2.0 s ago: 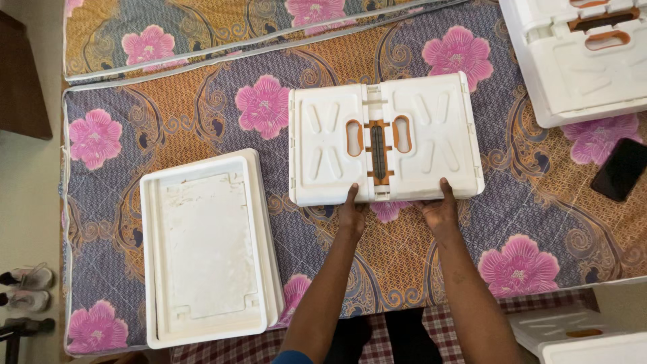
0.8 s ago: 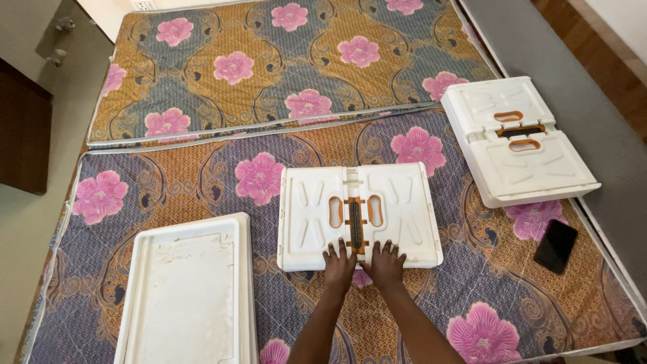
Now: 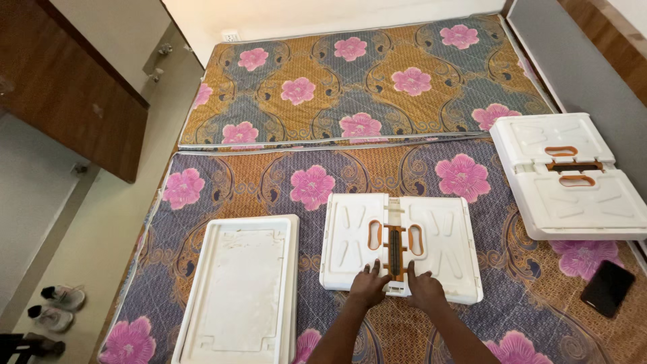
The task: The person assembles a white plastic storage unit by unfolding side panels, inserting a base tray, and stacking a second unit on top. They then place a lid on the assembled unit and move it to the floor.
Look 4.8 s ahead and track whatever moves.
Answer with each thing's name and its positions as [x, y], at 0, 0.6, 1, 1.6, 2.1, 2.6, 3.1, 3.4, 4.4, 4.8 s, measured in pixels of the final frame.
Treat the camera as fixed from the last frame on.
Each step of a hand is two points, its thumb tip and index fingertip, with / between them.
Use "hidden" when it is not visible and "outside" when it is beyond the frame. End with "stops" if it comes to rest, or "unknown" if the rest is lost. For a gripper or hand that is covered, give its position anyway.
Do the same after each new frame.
left hand: [383, 291]/[392, 277] [364, 285]/[373, 267] [340, 278]/[338, 255] [321, 277]/[309, 250] [337, 269]/[313, 253] [368, 272]/[348, 251] [388, 264]/[367, 247] [388, 255]/[373, 234] [378, 268]/[375, 226] [379, 264]/[376, 222]
right hand: [409, 302]/[414, 261] [436, 297]/[449, 261] [469, 290]/[466, 264] [490, 283]/[492, 277] [489, 289]/[502, 283] [463, 275]/[482, 257] [429, 264]/[451, 244] [418, 257]/[435, 234] [410, 271]/[411, 226] [411, 267]/[408, 222]

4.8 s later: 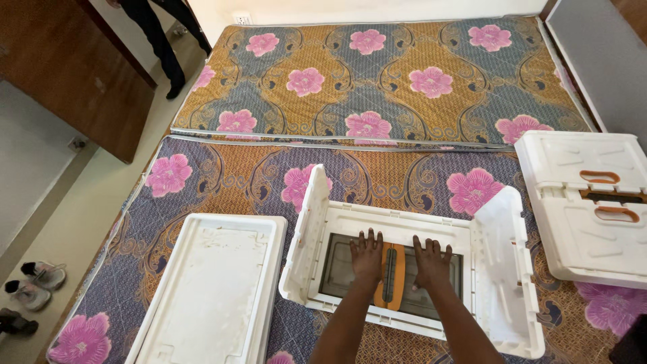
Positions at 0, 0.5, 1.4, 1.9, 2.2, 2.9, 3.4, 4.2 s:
white folding storage box with orange handles: [402, 266] [411, 261] [410, 259] [410, 263] [407, 262] [408, 258] [422, 277] [404, 260]
left hand: [378, 281]/[379, 232] [388, 288]/[377, 232] [372, 318]/[370, 306] [369, 344]/[370, 312] [365, 356]/[367, 325] [364, 362]/[367, 327] [314, 323]/[292, 302] [392, 358]/[402, 310]
right hand: [415, 289]/[417, 236] [439, 274]/[436, 236] [453, 314]/[454, 286] [449, 340]/[458, 312] [449, 351]/[458, 323] outside/[462, 334] outside/[460, 332] outside/[451, 338]

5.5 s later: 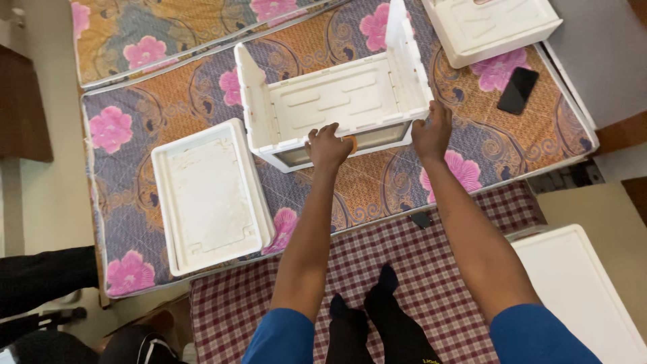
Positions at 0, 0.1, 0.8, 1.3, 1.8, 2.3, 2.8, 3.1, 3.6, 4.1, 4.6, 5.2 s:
white folding storage box with orange handles: [334, 101] [335, 100] [336, 100] [336, 100] [332, 103] [336, 105] [341, 107] [343, 112] [346, 118] [351, 110] [352, 101] [352, 93]
left hand: [345, 144]/[336, 127] [345, 140]/[330, 122] [279, 102]/[296, 104] [285, 91]/[302, 96] [297, 98]/[310, 113] [302, 114]/[312, 126] [304, 117]/[313, 126] [306, 116]/[314, 123] [309, 103]/[316, 108] [310, 90]/[311, 96] [302, 64]/[297, 66] [290, 87]/[263, 73]
right hand: [423, 121]/[433, 102] [415, 118]/[424, 100] [368, 85]/[369, 83] [359, 65]/[359, 69] [361, 80]/[367, 92] [360, 91]/[366, 102] [359, 92]/[363, 102] [359, 92]/[362, 101] [360, 86]/[362, 94] [370, 74]/[369, 88] [333, 70]/[329, 43] [321, 56]/[328, 31]

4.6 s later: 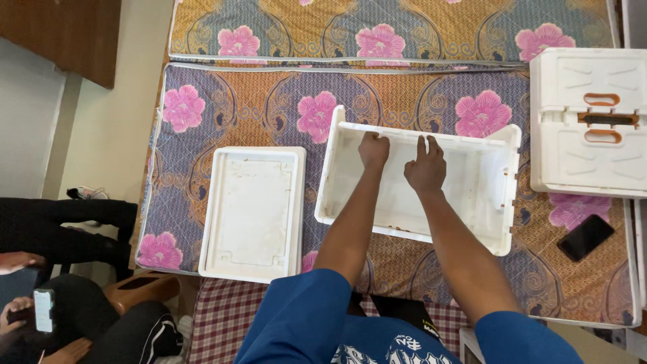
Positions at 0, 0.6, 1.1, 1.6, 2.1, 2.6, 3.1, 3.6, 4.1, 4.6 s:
white folding storage box with orange handles: [417, 184] [420, 176] [414, 175] [402, 176] [406, 173] [407, 191] stops
left hand: [385, 137]/[378, 133] [364, 162]/[343, 136] [407, 163]/[391, 129] [440, 163]/[444, 128] [461, 144]/[444, 113] [448, 135]/[451, 111] [450, 168]/[454, 131] [437, 237]/[456, 196] [386, 334]/[410, 285] outside/[345, 322]
right hand: [414, 162]/[422, 136] [407, 141]/[426, 118] [433, 141]/[450, 122] [487, 174]/[514, 166] [498, 156]/[528, 152] [580, 182]/[584, 177] outside outside outside outside

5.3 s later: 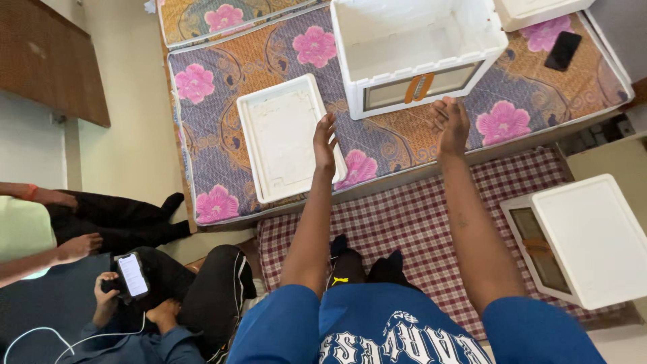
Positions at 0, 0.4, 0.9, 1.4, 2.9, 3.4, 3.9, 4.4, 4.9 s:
white rectangular plastic rim frame: [287, 138] [287, 138] [287, 138] [284, 137] [327, 41] [401, 29] [460, 31] [448, 20] [444, 15]
left hand: [324, 120]/[329, 113] [306, 142]/[308, 139] [307, 159]/[306, 156] [308, 167]/[307, 164] [346, 125]/[332, 130] [358, 124]/[343, 109] [362, 109]/[352, 86] [355, 83]/[343, 65] [357, 74]/[346, 60]
right hand: [455, 100]/[444, 98] [391, 119]/[385, 118] [347, 150]/[348, 147] [328, 169]/[337, 159] [367, 122]/[374, 112] [401, 120]/[412, 111] [482, 103]/[494, 97] [541, 73]/[566, 77] [543, 60]/[562, 51]

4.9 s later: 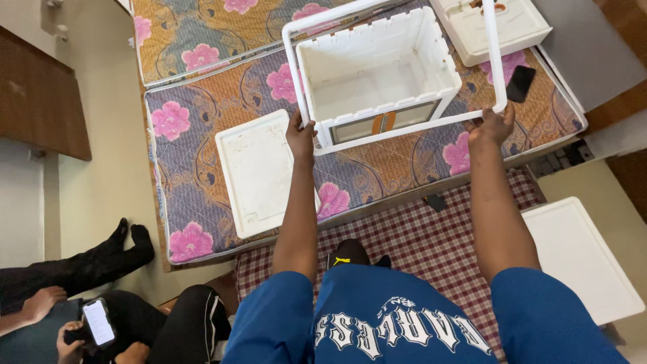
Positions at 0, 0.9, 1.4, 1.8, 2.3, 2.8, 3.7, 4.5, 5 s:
white rectangular plastic rim frame: [394, 66] [386, 50] [381, 52] stops
left hand: [312, 124]/[302, 109] [317, 107]/[306, 95] [316, 111]/[305, 100] [316, 113]/[305, 101] [316, 114]/[305, 104] [316, 113]/[306, 104] [315, 113]/[306, 111] stops
right hand: [488, 110]/[506, 101] [464, 77]/[479, 68] [456, 75]/[469, 67] [454, 77]/[463, 69] [457, 77]/[466, 70] [457, 80]/[463, 75] stops

